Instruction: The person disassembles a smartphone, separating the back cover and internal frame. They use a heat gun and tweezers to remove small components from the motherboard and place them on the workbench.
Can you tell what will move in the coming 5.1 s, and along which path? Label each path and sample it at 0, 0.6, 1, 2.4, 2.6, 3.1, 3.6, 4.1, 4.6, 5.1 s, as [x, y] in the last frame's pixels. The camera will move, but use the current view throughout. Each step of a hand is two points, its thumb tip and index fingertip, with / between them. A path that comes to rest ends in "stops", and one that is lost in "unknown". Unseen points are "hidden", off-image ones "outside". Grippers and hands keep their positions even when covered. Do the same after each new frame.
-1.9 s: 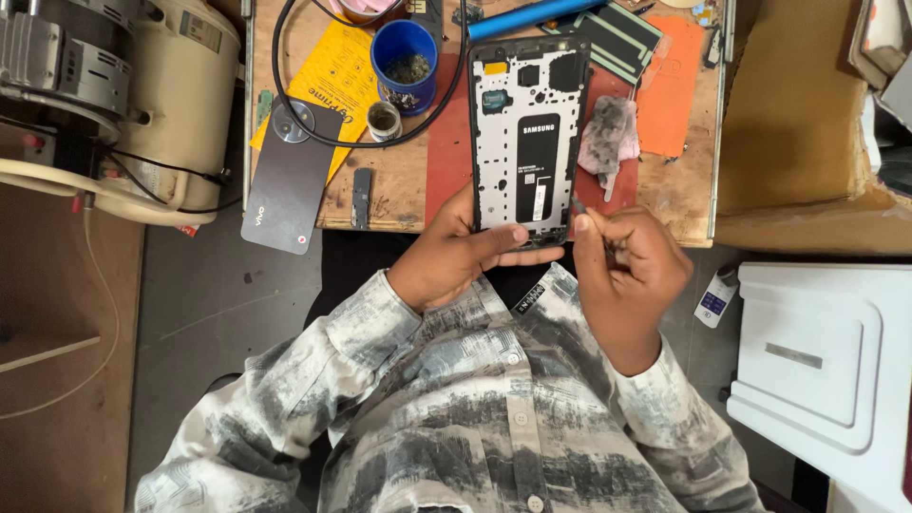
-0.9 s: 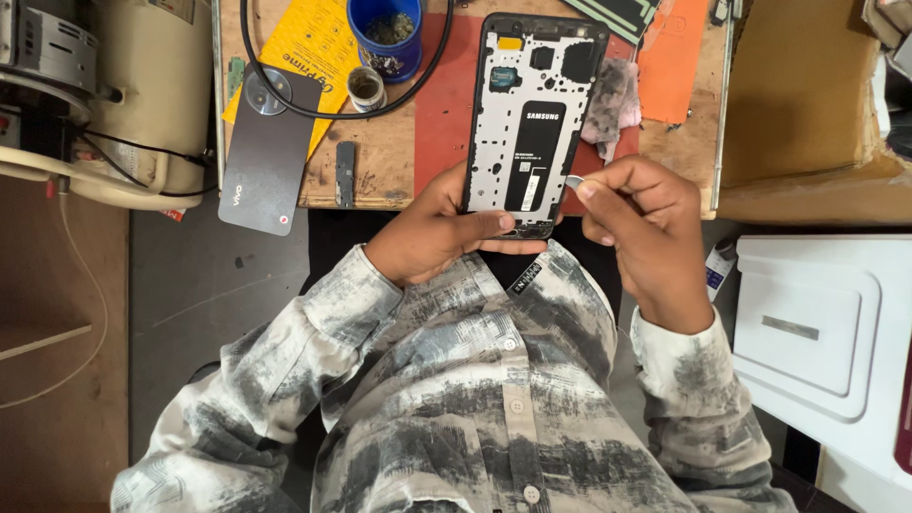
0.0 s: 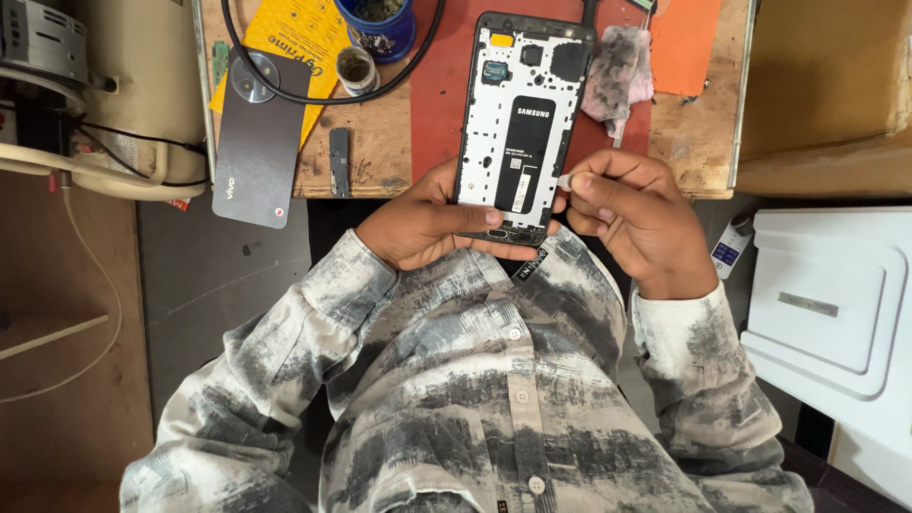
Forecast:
Samsung smartphone body with battery: [524, 133] [512, 166] [509, 179] [486, 105] [495, 109] [486, 110] [488, 110] [481, 106] [470, 103] [472, 103]
silver and black phone midframe: [519, 128] [509, 160] [507, 175] [477, 102] [489, 106] [479, 108] [481, 108] [474, 104] [464, 103] [465, 103]
small metal scalpel blade: [564, 181] [538, 216] [533, 224] [548, 180] [543, 186] [537, 179] [540, 180] [542, 191] [535, 183] [535, 185]
left hand: [501, 214]/[539, 169] [481, 233]/[527, 207] [474, 239]/[517, 221] [496, 188]/[517, 149] [495, 191]/[517, 151] [481, 187]/[501, 144] [481, 182]/[504, 134] [484, 173]/[511, 129] [436, 136]/[507, 127] [435, 146]/[505, 140]
right hand: [586, 178]/[574, 187] [559, 218]/[551, 228] [550, 226]/[542, 240] [551, 183]/[559, 195] [552, 183]/[554, 194] [548, 184]/[546, 195] [557, 183]/[555, 197] [552, 194]/[558, 214] [553, 190]/[549, 200] [551, 192]/[541, 201]

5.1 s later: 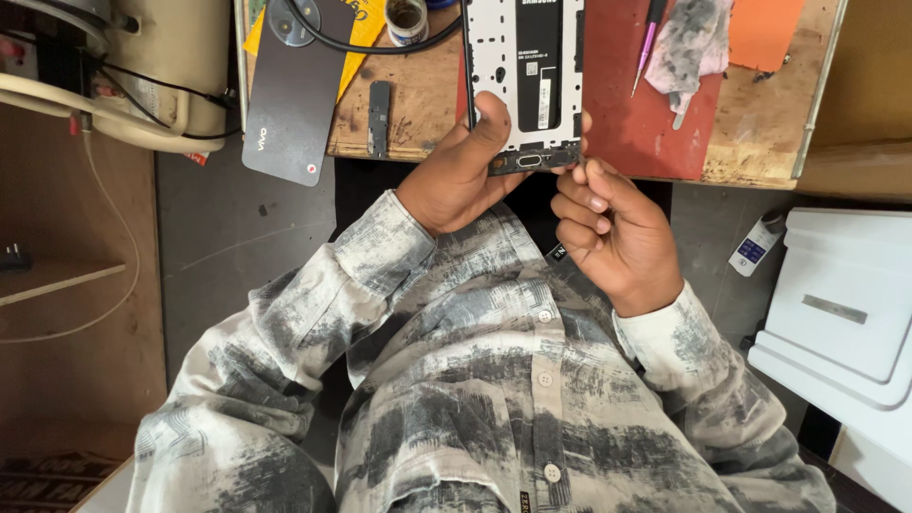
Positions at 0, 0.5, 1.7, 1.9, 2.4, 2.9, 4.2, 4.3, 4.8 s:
Samsung smartphone body with battery: [530, 63] [529, 57] [540, 69] [543, 70] [534, 69] [541, 75] [562, 91] [561, 90] [540, 83]
silver and black phone midframe: [523, 63] [522, 58] [532, 69] [538, 70] [527, 69] [535, 75] [558, 90] stops
small metal scalpel blade: [583, 161] [591, 176] [541, 179] [543, 181] [538, 182] [538, 191] [528, 220] [530, 219] [545, 216]
left hand: [488, 107]/[558, 108] [477, 98]/[563, 88] [494, 115]/[580, 107] [511, 131]/[575, 110] [503, 127]/[570, 127] [506, 132]/[573, 138] [482, 118]/[585, 114] [489, 124]/[585, 118] [545, 174]/[518, 31]
right hand: [599, 169]/[588, 179] [607, 186]/[596, 197] [555, 191]/[542, 199] [556, 190]/[544, 200] [556, 194]/[546, 201] [556, 202]/[545, 209] [536, 225]/[543, 222] [537, 227]/[544, 225] [544, 221]/[556, 239]

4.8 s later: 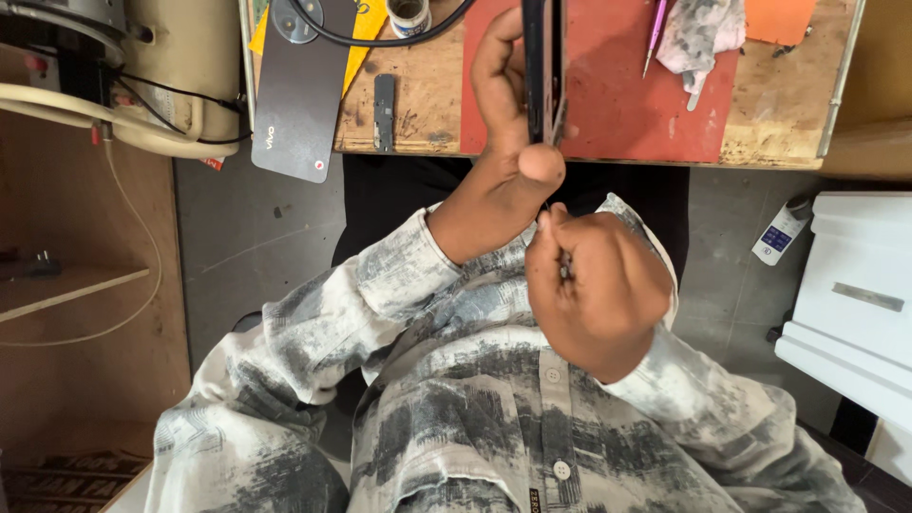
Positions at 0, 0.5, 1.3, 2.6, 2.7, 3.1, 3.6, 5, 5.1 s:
Samsung smartphone body with battery: [539, 71] [548, 72] [585, 80] [585, 85] [589, 86] [614, 94] [606, 98] [610, 98] [604, 93]
silver and black phone midframe: [557, 71] [557, 72] [597, 80] [591, 86] [595, 87] [624, 96] [611, 98] [625, 105] [620, 99]
small metal scalpel blade: [547, 207] [541, 200] [579, 167] hidden hidden hidden [584, 171] hidden hidden
left hand: [545, 163]/[517, 21] [493, 151]/[538, 46] [520, 211]/[570, 76] [600, 189]/[555, 91] [604, 209]/[564, 91] [604, 247]/[589, 104] [590, 239]/[579, 111] [605, 226]/[574, 120] [608, 238]/[569, 117]
right hand: [547, 213]/[559, 230] [548, 205]/[552, 213] [589, 175]/[594, 195] [583, 182]/[598, 210] [590, 177]/[602, 203] [609, 172]/[610, 202] [599, 178]/[602, 196] [639, 150]/[641, 187] [635, 138]/[641, 168]

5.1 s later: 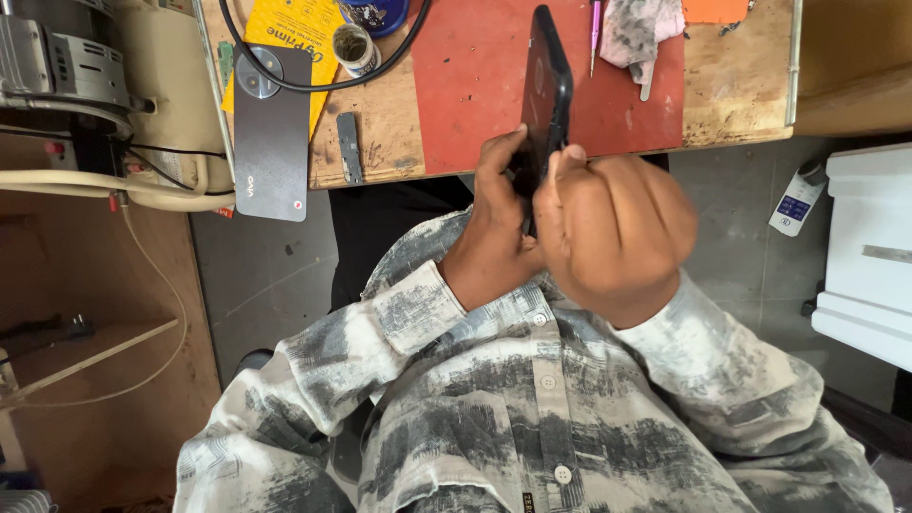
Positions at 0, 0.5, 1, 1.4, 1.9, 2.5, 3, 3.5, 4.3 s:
Samsung smartphone body with battery: [546, 103] [567, 133] [518, 114] [513, 118] [519, 126] [517, 128] [511, 112] [509, 113] [494, 117]
silver and black phone midframe: [561, 105] [581, 117] [517, 115] [526, 126] [548, 135] [576, 147] [720, 112] [726, 103] [725, 87]
small metal scalpel blade: hidden hidden [602, 93] hidden hidden hidden [572, 100] stops
left hand: [578, 238]/[514, 130] [572, 281]/[553, 142] [493, 213]/[499, 105] [517, 245]/[509, 107] [526, 247]/[513, 114] [524, 235]/[519, 118] [470, 131]/[511, 106] [466, 144]/[511, 118] [464, 115]/[503, 133]
right hand: [560, 147]/[570, 174] [579, 128]/[592, 153] [601, 84]/[603, 62] [509, 171]/[555, 62] [513, 184]/[565, 66] [552, 177]/[601, 68] [721, 80]/[656, 104] [754, 60]/[661, 109] [796, 36]/[655, 104]

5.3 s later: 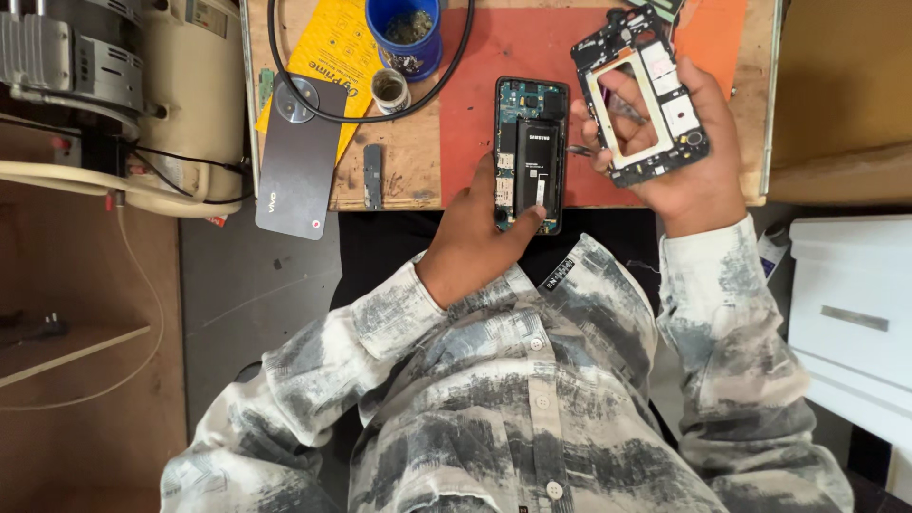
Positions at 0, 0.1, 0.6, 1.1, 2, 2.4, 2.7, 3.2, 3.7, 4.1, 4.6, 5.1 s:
silver and black phone midframe: [641, 97] [646, 91] [625, 97] [629, 91] [625, 112] [609, 116] [534, 119] [478, 179] [500, 162] [502, 162] [508, 167] [509, 166]
purple screwdriver with black handle: [630, 66] [630, 66] [630, 66] [630, 66] [630, 66] [630, 66] [630, 66] [629, 65] [641, 31] [658, 70] [658, 115] [630, 100]
left hand: [538, 211]/[504, 151] [542, 216]/[490, 149] [504, 144]/[499, 136] [531, 49]/[549, 52] [526, 50]/[539, 54] [512, 43]/[536, 46] [475, 68]/[536, 60] [412, 86]/[502, 99] [439, 76]/[529, 91] [435, 67]/[540, 83] [452, 73]/[546, 100] [454, 74]/[544, 104]
right hand: [694, 61]/[603, 75] [706, 62]/[613, 76] [694, 68]/[593, 80] [703, 69]/[597, 84] [678, 100]/[599, 97] [630, 133]/[587, 100] [510, 177]/[544, 113] [608, 105]/[636, 101] [625, 52]/[622, 53] [631, 85]/[712, 27] [620, 118]/[687, 77] [598, 114]/[700, 83]

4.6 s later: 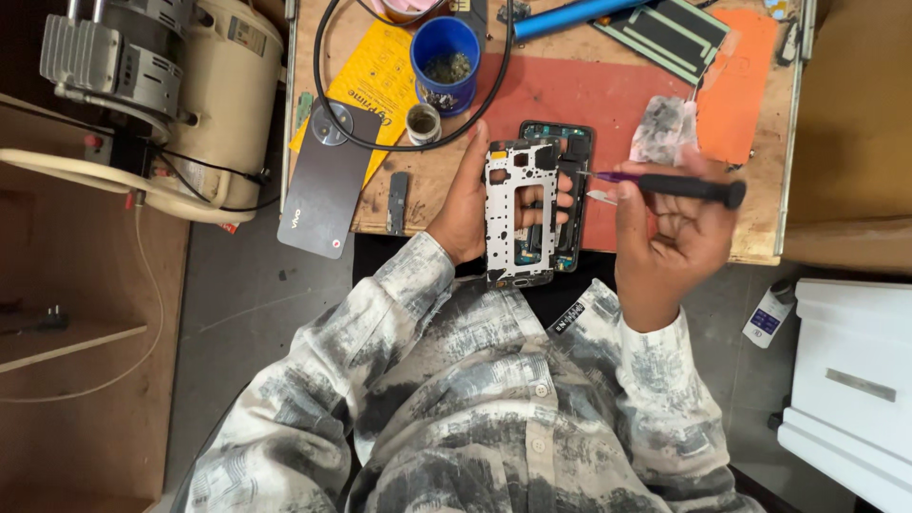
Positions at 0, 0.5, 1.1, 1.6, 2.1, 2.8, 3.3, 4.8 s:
silver and black phone midframe: [520, 214] [521, 213] [521, 212] [520, 212] [517, 210] [518, 213] [485, 208] [469, 207]
purple screwdriver with black handle: [667, 185] [643, 171] [616, 156] [606, 145] [607, 145] [653, 149] [674, 160] [590, 160]
left hand: [474, 124]/[559, 155] [476, 126]/[558, 158] [477, 126]/[559, 158] [477, 125]/[557, 156] [475, 125]/[553, 154] [491, 126]/[559, 165] [565, 244]/[545, 159] [540, 258]/[532, 169]
right hand: [630, 181]/[693, 152] [610, 175]/[707, 162] [591, 158]/[666, 136] [593, 145]/[648, 108] [606, 154]/[670, 113] [644, 157]/[733, 124] [652, 169]/[736, 153] [586, 171]/[636, 143]

